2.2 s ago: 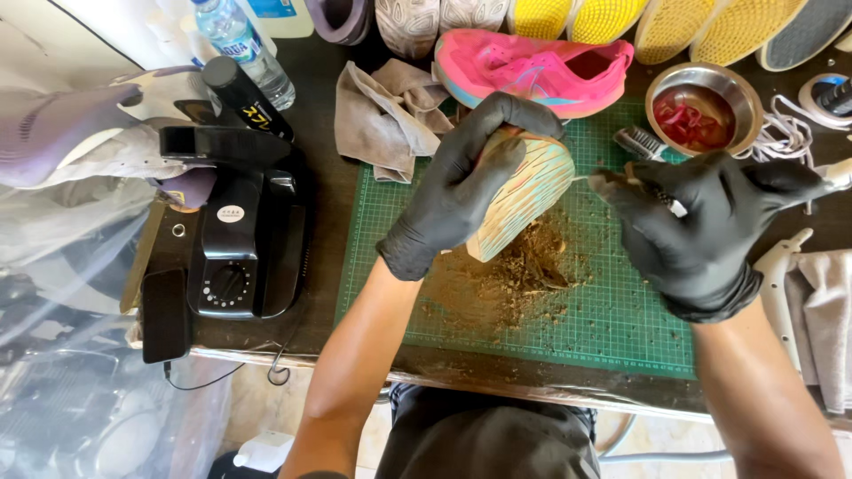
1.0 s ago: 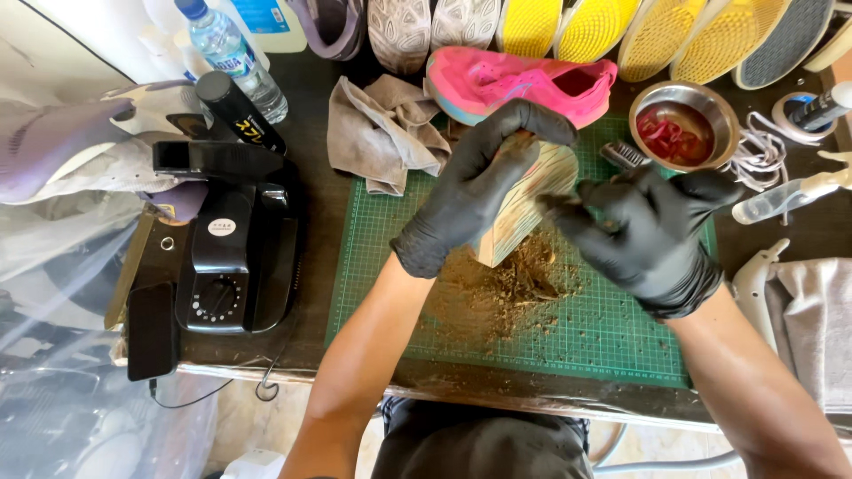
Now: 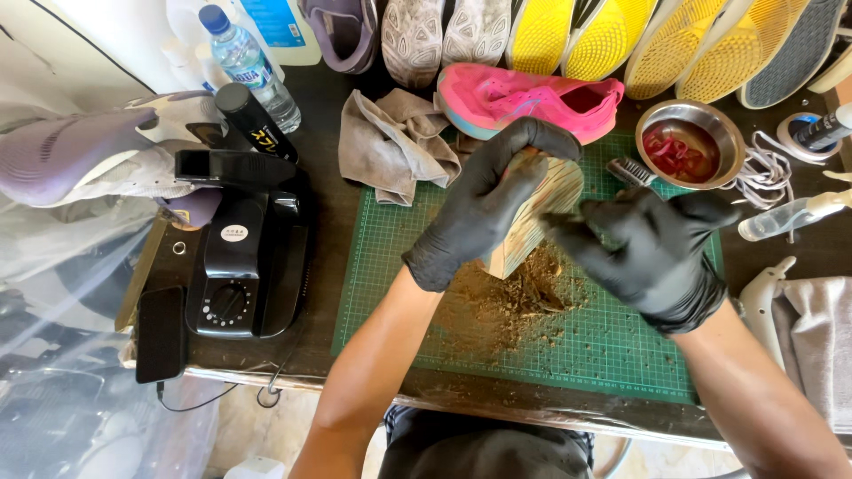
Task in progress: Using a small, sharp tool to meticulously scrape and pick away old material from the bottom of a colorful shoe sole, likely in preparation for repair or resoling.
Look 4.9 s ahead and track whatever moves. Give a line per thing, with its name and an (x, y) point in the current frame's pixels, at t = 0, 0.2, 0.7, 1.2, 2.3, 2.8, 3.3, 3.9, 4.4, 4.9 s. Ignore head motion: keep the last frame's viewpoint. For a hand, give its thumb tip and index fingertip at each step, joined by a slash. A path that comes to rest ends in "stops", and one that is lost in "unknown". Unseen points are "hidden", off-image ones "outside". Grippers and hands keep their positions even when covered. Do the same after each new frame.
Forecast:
left hand: (547, 157)/(571, 155) (545, 156)/(574, 153) (547, 157)/(575, 155) (540, 160)/(570, 155) (530, 152)/(559, 150) (532, 154)/(561, 151) (536, 157)/(565, 153) (541, 159)/(569, 154) (539, 162)/(567, 153) (529, 155)/(560, 152)
right hand: (554, 224)/(559, 222) (550, 224)/(546, 231) (562, 217)/(560, 220) (544, 233)/(548, 234) (558, 207)/(553, 215) (562, 211)/(557, 215) (554, 217)/(544, 221) (564, 211)/(552, 222) (565, 215)/(553, 219) (559, 222)/(545, 231)

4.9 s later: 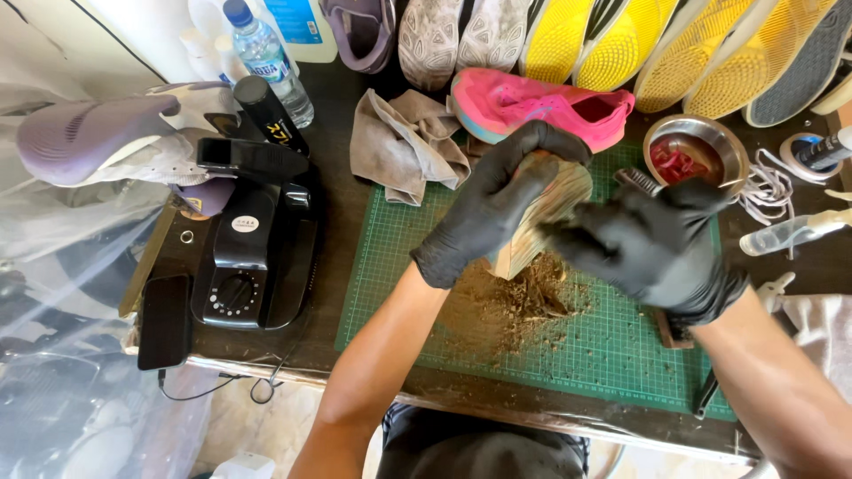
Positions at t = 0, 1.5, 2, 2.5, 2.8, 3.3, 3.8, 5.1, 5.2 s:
pink sneaker with teal and orange patterned sole: (543, 210) (542, 209) (542, 205) (543, 206) (544, 204) (541, 209) (540, 210) (525, 197) (527, 199)
thin metal pick tool: (555, 224) (562, 220) (563, 212) (554, 218) (541, 231) (546, 225) (559, 212) (582, 232) (583, 235)
left hand: (553, 157)/(583, 156) (547, 154)/(573, 151) (539, 146)/(570, 135) (544, 146)/(574, 136) (549, 146)/(575, 126) (545, 154)/(572, 147) (555, 163)/(575, 155) (530, 192)/(527, 119) (535, 209)/(529, 118)
right hand: (573, 226)/(560, 234) (558, 218)/(563, 224) (560, 216)/(561, 220) (565, 213)/(566, 219) (554, 222)/(557, 225) (552, 233)/(561, 226) (559, 218)/(565, 231) (600, 233)/(596, 243) (603, 238)/(595, 248)

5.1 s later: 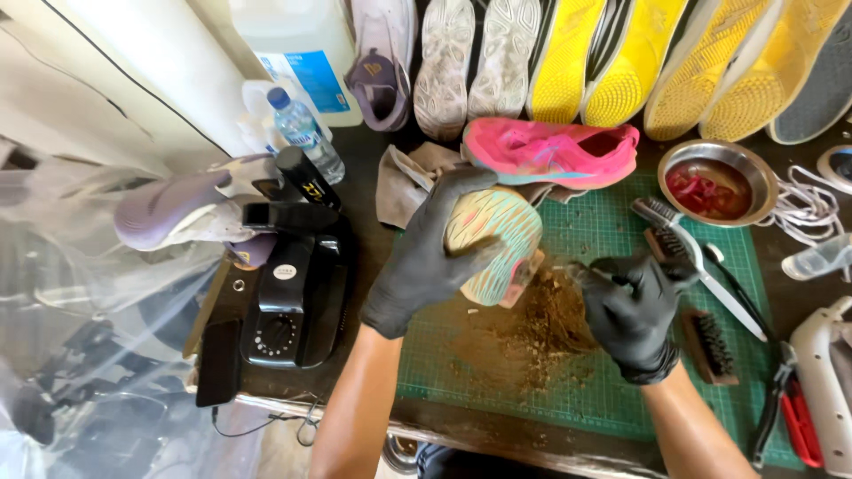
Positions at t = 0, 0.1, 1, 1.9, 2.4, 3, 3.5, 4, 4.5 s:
pink sneaker with teal and orange patterned sole: (495, 242) (496, 244) (514, 253) (506, 259) (511, 259) (511, 257) (507, 253) stops
thin metal pick tool: (566, 269) (571, 271) (568, 271) (551, 247) (547, 265) (558, 267) (548, 260) (532, 262) (538, 255)
left hand: (500, 238)/(490, 176) (505, 252)/(490, 176) (516, 242)/(511, 193) (521, 266)/(516, 211) (526, 269)/(521, 215) (529, 267)/(522, 215) (524, 264)/(515, 211) (521, 266)/(509, 213) (525, 265)/(518, 217)
right hand: (584, 268)/(579, 279) (591, 273)/(583, 283) (589, 275)/(586, 276) (565, 253)/(552, 262) (559, 264)/(551, 282) (558, 264)/(559, 288) (556, 260)/(552, 285) (552, 268)/(532, 280) (562, 271)/(552, 278)

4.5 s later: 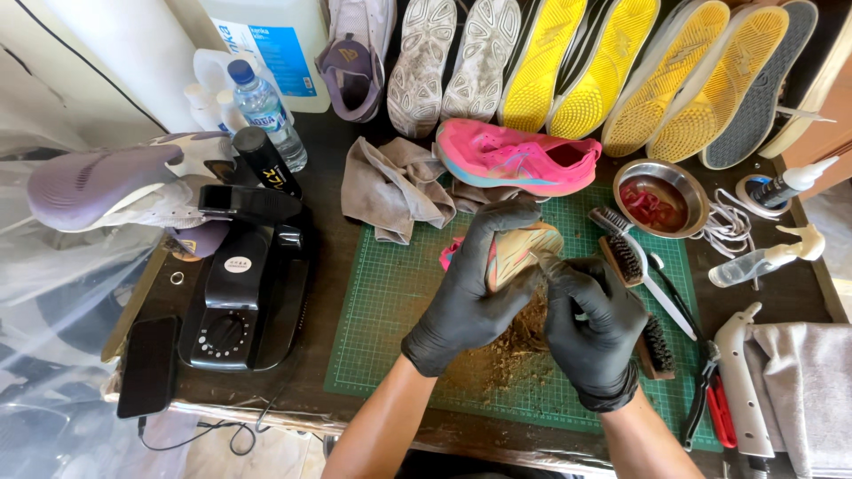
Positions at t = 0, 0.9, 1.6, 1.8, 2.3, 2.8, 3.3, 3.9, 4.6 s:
thin metal pick tool: (539, 257) (544, 265) (542, 264) (542, 266) (534, 271) (528, 274) (529, 280) stops
left hand: (535, 265)/(532, 217) (529, 266)/(526, 219) (527, 268)/(524, 223) (526, 269)/(523, 224) (525, 270)/(521, 225) (528, 273)/(523, 222) (530, 279)/(524, 226) stops
right hand: (562, 273)/(553, 279) (556, 274)/(554, 284) (547, 271)/(547, 282) (549, 276)/(541, 265) (542, 282)/(531, 273) (535, 289)/(525, 273) (539, 294)/(525, 278) stops

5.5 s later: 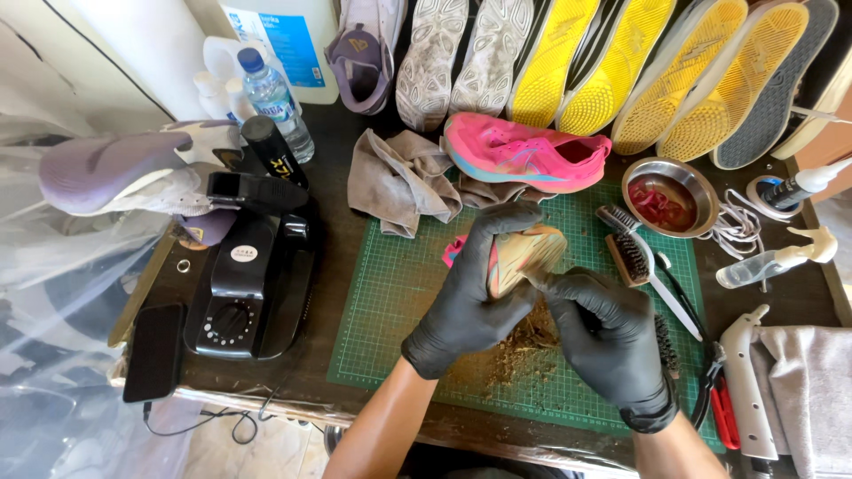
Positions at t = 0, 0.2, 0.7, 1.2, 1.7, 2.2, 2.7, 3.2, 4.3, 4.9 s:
pink sneaker with teal and orange patterned sole: (519, 258) (519, 260) (509, 254) (518, 229) (530, 229) (537, 233) (535, 234) (530, 231) (532, 236) (535, 239)
thin metal pick tool: (531, 278) (530, 280) (565, 249) (563, 243) (565, 211) (541, 210) (536, 230) (543, 217) (543, 225) (542, 234)
left hand: (532, 277)/(531, 220) (535, 278)/(531, 220) (513, 236)/(511, 195) (518, 197)/(529, 170) (514, 175)/(537, 160) (528, 188)/(543, 165) (525, 184)/(543, 163) (520, 185)/(537, 164) (525, 191)/(540, 171) (526, 190)/(544, 173)
right hand: (550, 290)/(533, 274) (548, 293)/(532, 282) (580, 258)/(568, 252) (576, 247)/(563, 235) (576, 212)/(562, 199) (551, 220)/(539, 212) (542, 236)/(533, 235) (551, 218)/(537, 221) (549, 223)/(539, 232) (545, 232)/(537, 245)

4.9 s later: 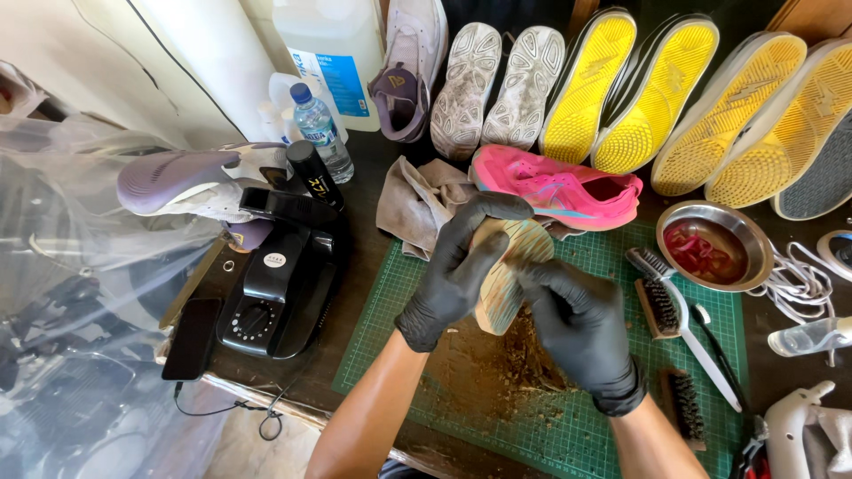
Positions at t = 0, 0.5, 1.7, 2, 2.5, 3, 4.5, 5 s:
thin metal pick tool: (519, 269) (526, 260) (515, 268) (515, 274) (528, 263) (530, 260) (601, 305) (611, 324)
left hand: (501, 225)/(522, 210) (502, 228)/(522, 210) (501, 236)/(521, 218) (501, 237)/(520, 218) (489, 228)/(519, 216) (471, 223)/(506, 213) (530, 294)/(534, 216) (509, 216)/(514, 198)
right hand: (523, 267)/(512, 279) (529, 254)/(516, 267) (523, 282)/(511, 273) (520, 287)/(512, 279) (540, 277)/(531, 270) (546, 265)/(533, 248) (600, 304)/(602, 319) (612, 331)/(610, 324)

